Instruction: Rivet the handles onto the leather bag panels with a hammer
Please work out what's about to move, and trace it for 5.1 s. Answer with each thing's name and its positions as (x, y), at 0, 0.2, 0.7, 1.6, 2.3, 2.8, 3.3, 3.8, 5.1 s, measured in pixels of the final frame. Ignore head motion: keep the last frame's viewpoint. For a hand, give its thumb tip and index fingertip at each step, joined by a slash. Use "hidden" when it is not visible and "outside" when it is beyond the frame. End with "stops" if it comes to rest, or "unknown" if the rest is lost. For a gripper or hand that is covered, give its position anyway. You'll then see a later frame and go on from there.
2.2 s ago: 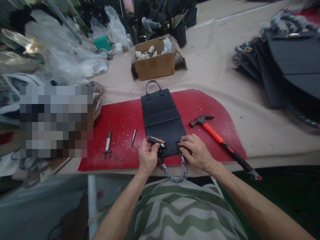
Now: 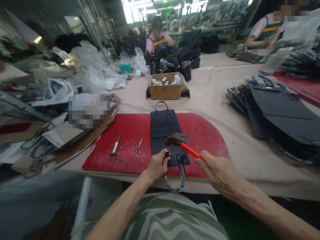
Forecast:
claw hammer with orange and black handle: (199, 157) (212, 149) (200, 160) (190, 153) (190, 153) (189, 154) (189, 154) (191, 154) (201, 163)
right hand: (198, 156)/(204, 164) (203, 153)/(210, 162) (209, 161)/(211, 169) (185, 152)/(189, 154) (185, 153)/(188, 154) (185, 153)/(188, 154) (185, 153)/(188, 154) (186, 152)/(188, 155) (210, 161)/(215, 170)

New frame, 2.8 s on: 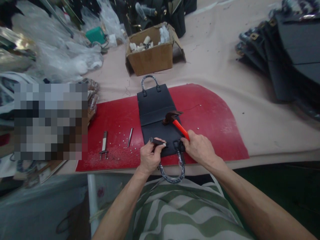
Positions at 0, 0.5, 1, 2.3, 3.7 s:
claw hammer with orange and black handle: (190, 139) (189, 138) (192, 139) (204, 167) (184, 137)
flat black punch: (158, 141) (159, 141) (162, 143) (166, 141) (122, 129)
thin round metal punch: (130, 137) (130, 137) (130, 137) (130, 137) (136, 133)
left hand: (162, 144)/(163, 142) (164, 144)/(166, 143) (165, 146)/(168, 144) (167, 146)/(170, 144) (135, 136)/(133, 139)
right hand: (184, 138)/(189, 139) (184, 138)/(188, 138) (185, 138)/(188, 140) (217, 167)/(226, 176) (178, 138)/(183, 139)

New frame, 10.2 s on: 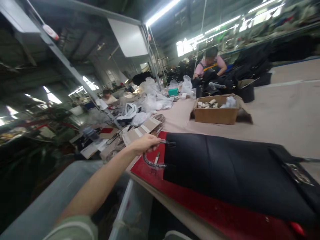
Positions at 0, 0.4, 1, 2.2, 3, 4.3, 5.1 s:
claw hammer with orange and black handle: (305, 235) (305, 235) (305, 235) (305, 235) (305, 235) (305, 235) (294, 229)
silver pronged punch: (157, 160) (157, 160) (157, 160) (158, 158) (187, 175) (189, 177) (194, 183)
black leather bag panel with handles: (227, 168) (219, 164) (213, 165) stops
left hand: (163, 140)/(156, 147) (197, 104)/(194, 104) (208, 195)/(208, 185) (162, 163)/(158, 163) (192, 182)/(192, 179) (194, 186)/(194, 182) (197, 192)/(199, 188)

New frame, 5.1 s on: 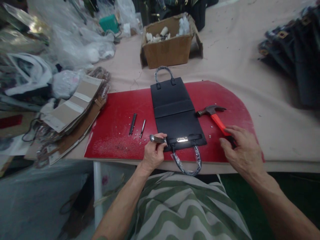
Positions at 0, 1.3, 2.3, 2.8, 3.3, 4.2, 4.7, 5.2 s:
claw hammer with orange and black handle: (226, 134) (280, 154) (211, 135) (210, 139) (213, 137) (215, 138) (229, 147) (264, 150)
silver pronged punch: (158, 139) (165, 137) (149, 133) (178, 126) (180, 126) (186, 128) (190, 132) (192, 130)
left hand: (164, 143)/(165, 140) (166, 143)/(170, 139) (160, 136)/(160, 131) (185, 133)/(186, 129) (186, 134)/(188, 131) (190, 134)/(192, 131) (192, 138)/(195, 135) (193, 138)/(196, 134)
right hand: (222, 138)/(223, 130) (248, 169)/(240, 173) (203, 140)/(209, 138) (201, 143)/(202, 141) (203, 139)/(205, 140) (208, 139)/(209, 142) (221, 149)/(224, 153) (258, 152)/(266, 169)

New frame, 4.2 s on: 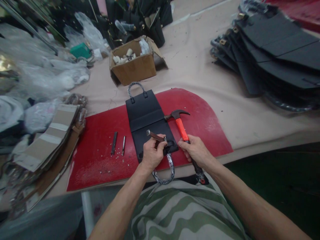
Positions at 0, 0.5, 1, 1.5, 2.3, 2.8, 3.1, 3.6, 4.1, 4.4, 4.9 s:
claw hammer with orange and black handle: (186, 139) (197, 146) (211, 145) (277, 146) (202, 137) (195, 134) stops
silver pronged punch: (157, 137) (162, 140) (163, 138) (167, 138) (168, 140) (132, 135) (93, 148) (93, 159) stops
left hand: (164, 141)/(165, 138) (167, 144)/(168, 141) (167, 144)/(169, 140) (168, 144)/(171, 142) (169, 144)/(170, 143) (140, 138)/(143, 135) (99, 152)/(98, 157) (143, 156)/(143, 153) (145, 160)/(149, 160) (143, 163)/(149, 162) (110, 147)/(113, 146)
right hand: (179, 143)/(181, 144) (189, 150)/(193, 153) (203, 150)/(214, 162) (241, 157)/(242, 170) (200, 137)/(205, 145) (169, 146)/(166, 144) (169, 145)/(165, 145) (170, 146)/(166, 147) (175, 143)/(168, 147) (177, 145)/(171, 149) (167, 149)/(164, 146)

